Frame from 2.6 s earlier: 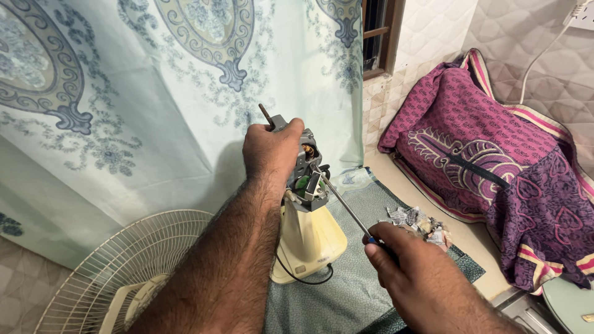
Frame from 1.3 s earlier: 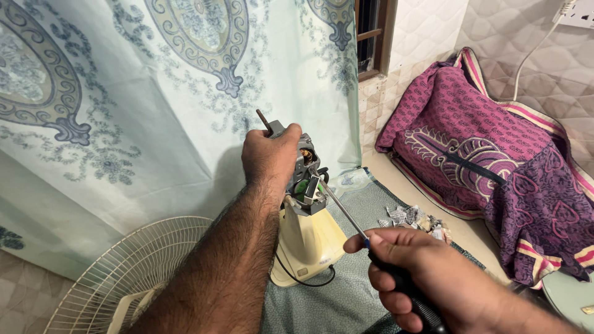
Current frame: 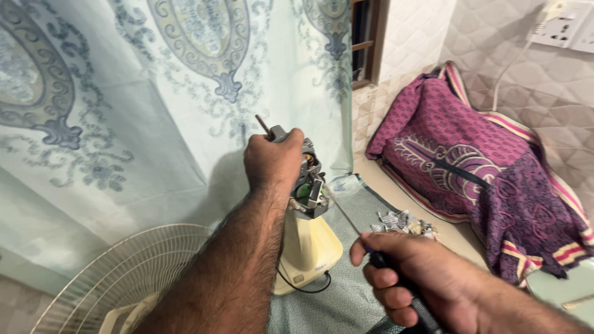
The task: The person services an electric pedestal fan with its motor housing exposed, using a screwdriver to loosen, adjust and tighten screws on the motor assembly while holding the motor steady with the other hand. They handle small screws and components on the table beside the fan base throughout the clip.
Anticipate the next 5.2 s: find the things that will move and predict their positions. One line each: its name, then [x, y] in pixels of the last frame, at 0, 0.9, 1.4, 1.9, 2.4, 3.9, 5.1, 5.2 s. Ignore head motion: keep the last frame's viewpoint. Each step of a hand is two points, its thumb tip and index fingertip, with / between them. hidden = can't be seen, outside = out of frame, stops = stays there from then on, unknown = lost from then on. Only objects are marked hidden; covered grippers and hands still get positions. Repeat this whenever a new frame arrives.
black-handled screwdriver: [369, 250] [446, 285] [428, 282] [383, 280] [384, 271] [381, 291] [375, 290] [371, 289]
left hand: [298, 133]/[278, 142] [255, 179]/[253, 186] [295, 296]/[302, 293] [333, 300]/[328, 295] [333, 297]/[329, 292] [298, 202]/[298, 201] [287, 178]/[278, 178] [291, 183]/[282, 180]
right hand: [366, 238]/[364, 263] [433, 282]/[426, 291] [412, 291]/[413, 293] [374, 298]/[378, 291] [375, 283]/[378, 282] outside/[366, 285] [374, 320]/[361, 280] [367, 317]/[356, 280]

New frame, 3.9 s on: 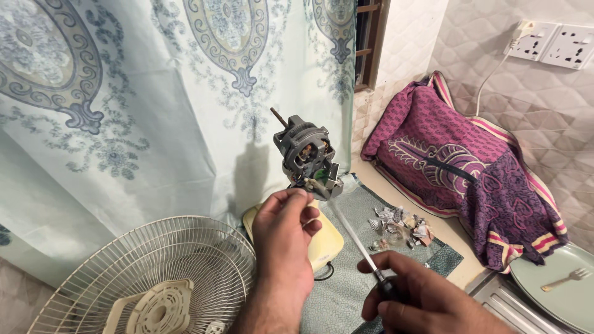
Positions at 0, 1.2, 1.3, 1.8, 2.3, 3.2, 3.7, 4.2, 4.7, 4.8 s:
black-handled screwdriver: [379, 276] [372, 277] [368, 276] [365, 264] [374, 254] [367, 257] [368, 253] [362, 251] stops
left hand: [302, 194]/[302, 193] [291, 173]/[282, 173] [296, 177]/[287, 175] [298, 184]/[292, 184] [296, 188]/[281, 186] [292, 188]/[280, 188] [290, 188]/[269, 187] [285, 201]/[273, 204] [327, 211]/[340, 219] [330, 211]/[338, 223]
right hand: [382, 315]/[364, 272] [372, 304]/[359, 269] [366, 302]/[354, 269] [364, 292]/[350, 259] [379, 283]/[358, 246] [375, 277]/[352, 251] [373, 266]/[351, 246] [376, 252]/[364, 255] [373, 245]/[366, 270] [375, 247]/[365, 272]

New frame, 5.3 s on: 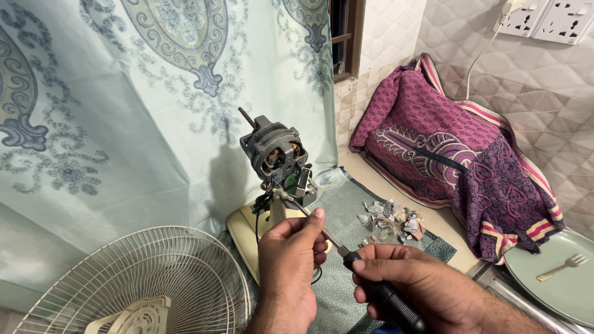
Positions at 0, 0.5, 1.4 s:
left hand: [319, 211]/[320, 226] [322, 222]/[326, 226] [326, 225]/[328, 225]
right hand: [358, 264]/[354, 271] [363, 248]/[345, 269] [369, 247]/[347, 266]

